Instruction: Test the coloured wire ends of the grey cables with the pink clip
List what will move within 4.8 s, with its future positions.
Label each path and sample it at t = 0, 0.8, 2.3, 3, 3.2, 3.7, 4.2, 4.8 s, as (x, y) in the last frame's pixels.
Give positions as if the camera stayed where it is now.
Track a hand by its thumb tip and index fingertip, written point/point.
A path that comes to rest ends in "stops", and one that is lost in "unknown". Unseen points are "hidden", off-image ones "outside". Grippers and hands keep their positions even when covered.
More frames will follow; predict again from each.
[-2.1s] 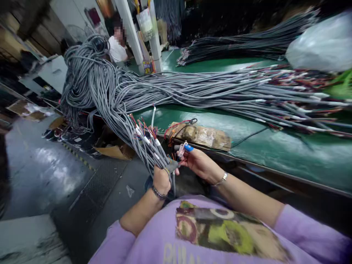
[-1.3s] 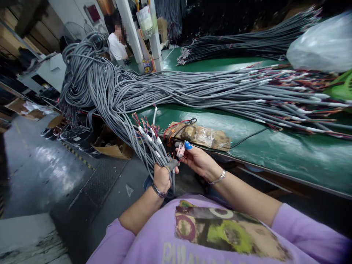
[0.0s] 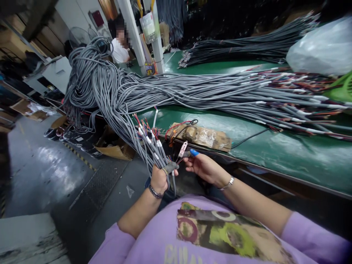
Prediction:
bunch of grey cables with coloured wire ends: (155, 154) (162, 149) (153, 153) (156, 152) (157, 152) (156, 155) (168, 156) (163, 155)
left hand: (176, 163)/(175, 166) (182, 161)/(181, 165) (176, 161)/(174, 165) (177, 160)/(176, 163) (179, 159)/(177, 165) (178, 165)/(178, 172) (182, 172)/(181, 176) (180, 171)/(177, 173)
right hand: (188, 151)/(185, 156) (187, 142)/(182, 148) (188, 144)/(183, 152) (186, 143)/(180, 149) (185, 142)/(180, 147) (184, 154)/(183, 162) (181, 165)/(182, 169) (176, 166)/(180, 169)

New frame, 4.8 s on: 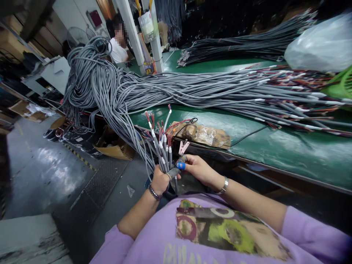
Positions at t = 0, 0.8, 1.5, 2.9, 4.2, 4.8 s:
bunch of grey cables with coloured wire ends: (163, 154) (153, 154) (162, 147) (158, 150) (155, 152) (156, 151)
left hand: (180, 169)/(178, 172) (173, 161)/(172, 166) (181, 159)/(181, 164) (180, 159)/(180, 166) (178, 159)/(176, 164) (178, 159)/(178, 166)
right hand: (176, 164)/(180, 167) (179, 166)/(182, 167) (185, 141)/(180, 146) (184, 143)/(182, 146) (183, 142)/(183, 147) (187, 140)/(181, 146)

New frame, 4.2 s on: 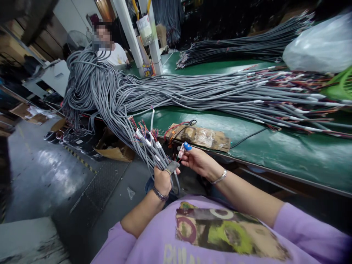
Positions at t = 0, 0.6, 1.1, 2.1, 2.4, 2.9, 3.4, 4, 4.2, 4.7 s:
bunch of grey cables with coloured wire ends: (154, 155) (155, 154) (153, 156) (154, 154) (157, 151) (161, 151) (157, 156) (166, 165) (160, 166) (145, 160)
left hand: (177, 162)/(175, 167) (177, 162)/(177, 169) (175, 165)/(175, 168) (176, 162)/(175, 166) (180, 161)/(179, 165) (180, 162)/(180, 165) (176, 165)/(177, 165) (186, 185)/(184, 180) (180, 182)/(180, 180) (162, 165)/(164, 167)
right hand: (182, 145)/(182, 150) (186, 142)/(180, 149) (189, 149)/(184, 157) (183, 147)/(180, 155) (186, 145)/(181, 156) (185, 142)/(181, 149) (191, 146)/(188, 155) (177, 176)/(179, 175) (180, 174)/(180, 173) (176, 184)/(178, 184)

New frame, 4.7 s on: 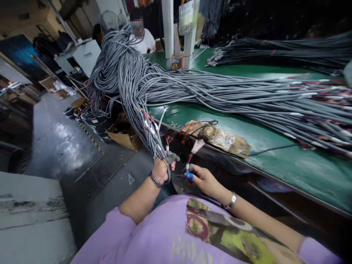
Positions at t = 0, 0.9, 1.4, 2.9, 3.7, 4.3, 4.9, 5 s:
bunch of grey cables with coloured wire ends: (158, 147) (178, 149) (166, 145) (178, 141) (173, 142) (172, 142) (175, 143) (176, 143)
left hand: (175, 154)/(175, 157) (193, 166)/(191, 169) (186, 159)/(184, 162) (194, 158)/(188, 161) stops
right hand: (184, 175)/(185, 177) (192, 163)/(194, 164) (191, 160)/(194, 165) (203, 138)/(192, 145) (200, 142)/(194, 147) (203, 140)/(195, 145) stops

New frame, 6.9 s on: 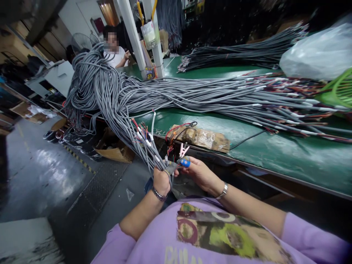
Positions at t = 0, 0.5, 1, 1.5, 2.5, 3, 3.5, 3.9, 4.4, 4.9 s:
bunch of grey cables with coloured wire ends: (152, 155) (156, 153) (158, 152) (155, 156) (160, 154) (154, 154) (152, 153) (158, 151) (161, 150) (155, 153)
left hand: (176, 162)/(174, 167) (180, 162)/(178, 165) (181, 162)/(179, 165) (179, 165)/(177, 170) (181, 167)/(178, 169) (177, 164)/(175, 169) (176, 162)/(173, 165) (182, 162)/(178, 168) (183, 164)/(178, 168) (179, 162)/(177, 166)
right hand: (181, 162)/(181, 166) (188, 145)/(181, 153) (188, 143)/(179, 151) (184, 161)/(180, 166) (180, 165)/(182, 168) (179, 165)/(183, 168) (189, 147)/(185, 156) (187, 144)/(181, 151) (190, 141)/(180, 151) (188, 145)/(183, 152)

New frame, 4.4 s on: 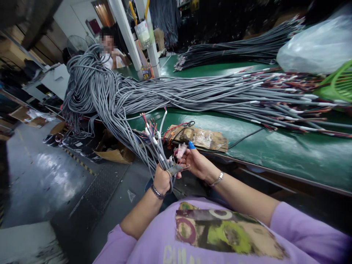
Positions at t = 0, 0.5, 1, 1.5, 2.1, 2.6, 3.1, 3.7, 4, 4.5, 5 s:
bunch of grey cables with coloured wire ends: (158, 152) (153, 155) (155, 154) (154, 156) (155, 154) (152, 156) (154, 154) (153, 156) (163, 155) stops
left hand: (181, 165)/(177, 169) (178, 163)/(176, 167) (179, 163)/(178, 168) (177, 164)/(177, 168) (179, 164)/(177, 168) (176, 164)/(175, 169) (178, 162)/(177, 167) (177, 164)/(176, 171) (181, 172)/(180, 177) (178, 170)/(177, 173) (180, 171)/(178, 173)
right hand: (187, 141)/(178, 152) (185, 146)/(181, 153) (185, 144)/(179, 149) (184, 143)/(179, 149) (185, 143)/(178, 149) (185, 144)/(181, 152) (185, 144)/(177, 151) (186, 145)/(178, 154) (179, 169)/(180, 169) (183, 161)/(181, 164) (174, 166)/(177, 168)

